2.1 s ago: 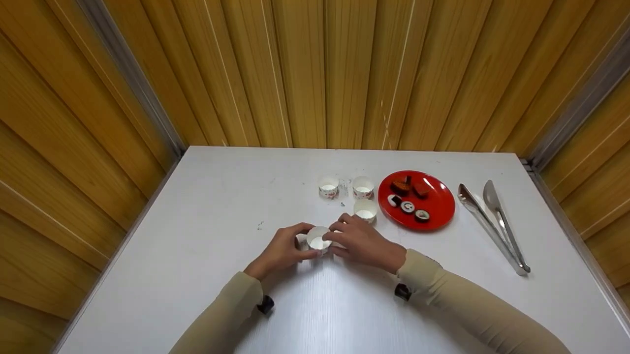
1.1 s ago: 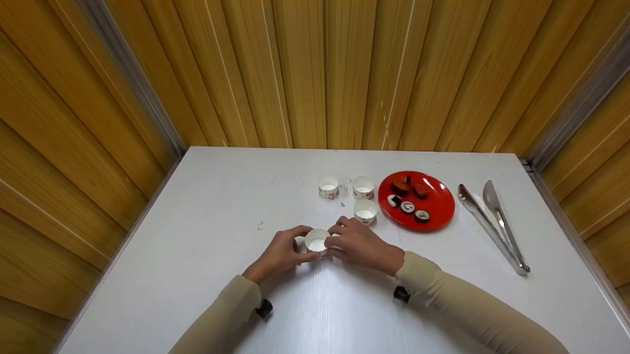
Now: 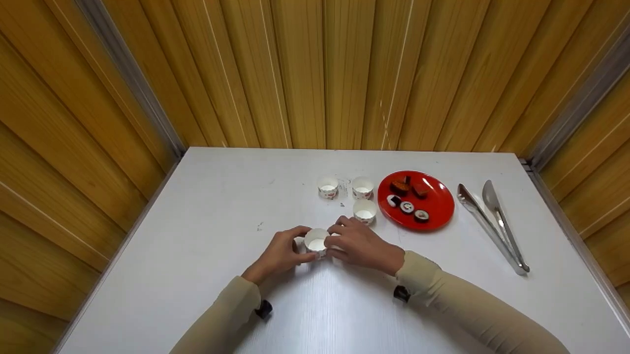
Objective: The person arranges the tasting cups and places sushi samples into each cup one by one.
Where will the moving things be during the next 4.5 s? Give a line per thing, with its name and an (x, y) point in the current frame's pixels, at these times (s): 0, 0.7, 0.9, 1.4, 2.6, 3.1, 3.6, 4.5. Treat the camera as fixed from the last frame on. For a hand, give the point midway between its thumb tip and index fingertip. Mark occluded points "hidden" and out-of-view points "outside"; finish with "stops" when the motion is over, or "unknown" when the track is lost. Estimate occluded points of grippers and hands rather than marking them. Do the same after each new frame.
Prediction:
white floral paper cup: (317, 242) (317, 241) (317, 240) (317, 238) (322, 207) stops
right hand: (333, 253) (332, 251) (333, 250) (332, 247) (336, 218) (334, 215) (334, 214) (338, 218)

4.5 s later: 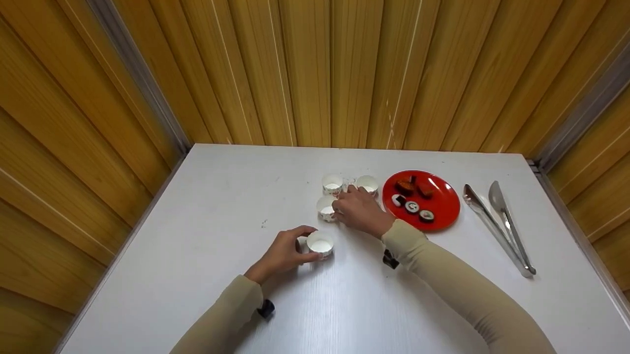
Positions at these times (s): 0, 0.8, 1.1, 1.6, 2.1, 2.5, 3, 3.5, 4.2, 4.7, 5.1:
right hand: (342, 217) (343, 219) (343, 219) (340, 218) (342, 218) (340, 230) (338, 246) (338, 253) stops

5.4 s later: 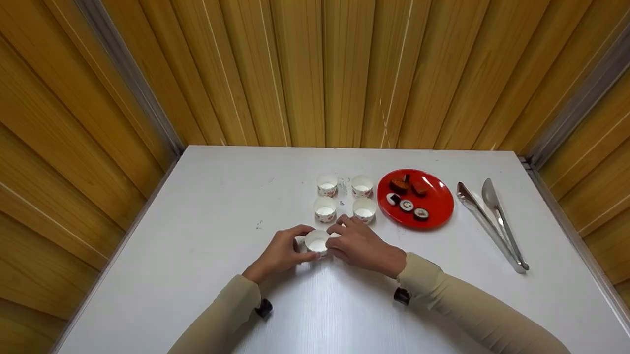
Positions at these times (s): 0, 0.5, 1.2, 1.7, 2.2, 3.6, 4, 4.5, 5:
white floral paper cup: (317, 242) (317, 242) (317, 242) (317, 242) (317, 242) (317, 240) (318, 239) (318, 238) (325, 230)

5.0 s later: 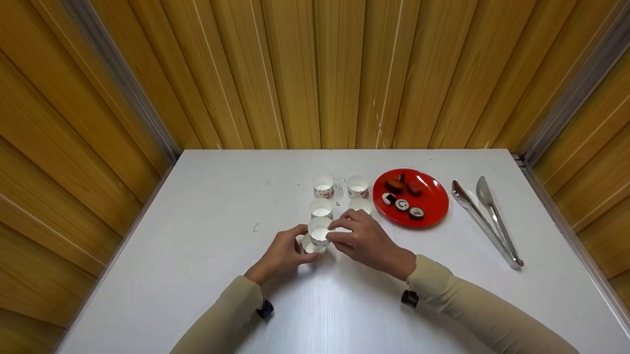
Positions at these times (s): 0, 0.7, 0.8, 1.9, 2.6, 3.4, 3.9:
white floral paper cup: (321, 231) (356, 227) (360, 229) (367, 239) stops
right hand: (336, 243) (367, 241) (370, 244) (378, 254) (377, 256) (378, 249) (395, 231)

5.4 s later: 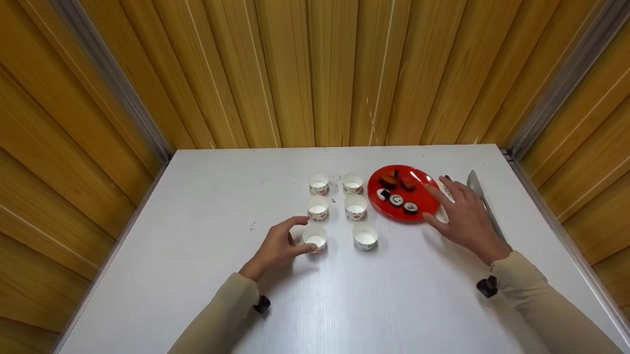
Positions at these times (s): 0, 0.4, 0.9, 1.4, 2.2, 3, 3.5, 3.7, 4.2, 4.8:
right hand: (432, 204) (441, 204) (447, 205) (454, 203) (462, 201) (473, 202) stops

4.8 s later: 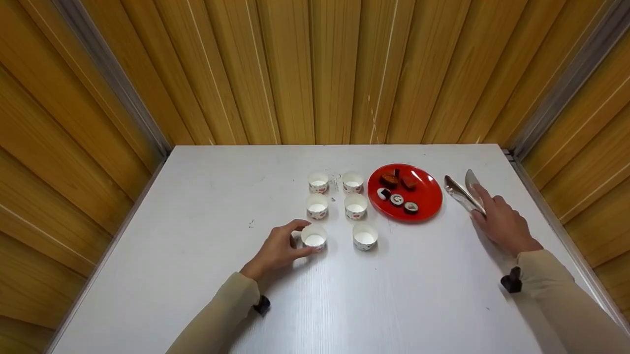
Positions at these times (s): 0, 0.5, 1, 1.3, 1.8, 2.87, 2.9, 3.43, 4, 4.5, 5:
metal serving tongs: (484, 211) (490, 204) (496, 202) (497, 199) (485, 200) (466, 203) (466, 203) (460, 207) stops
right hand: (477, 203) (487, 203) (492, 204) (490, 201) (480, 200) (459, 209) (459, 209) (455, 215) stops

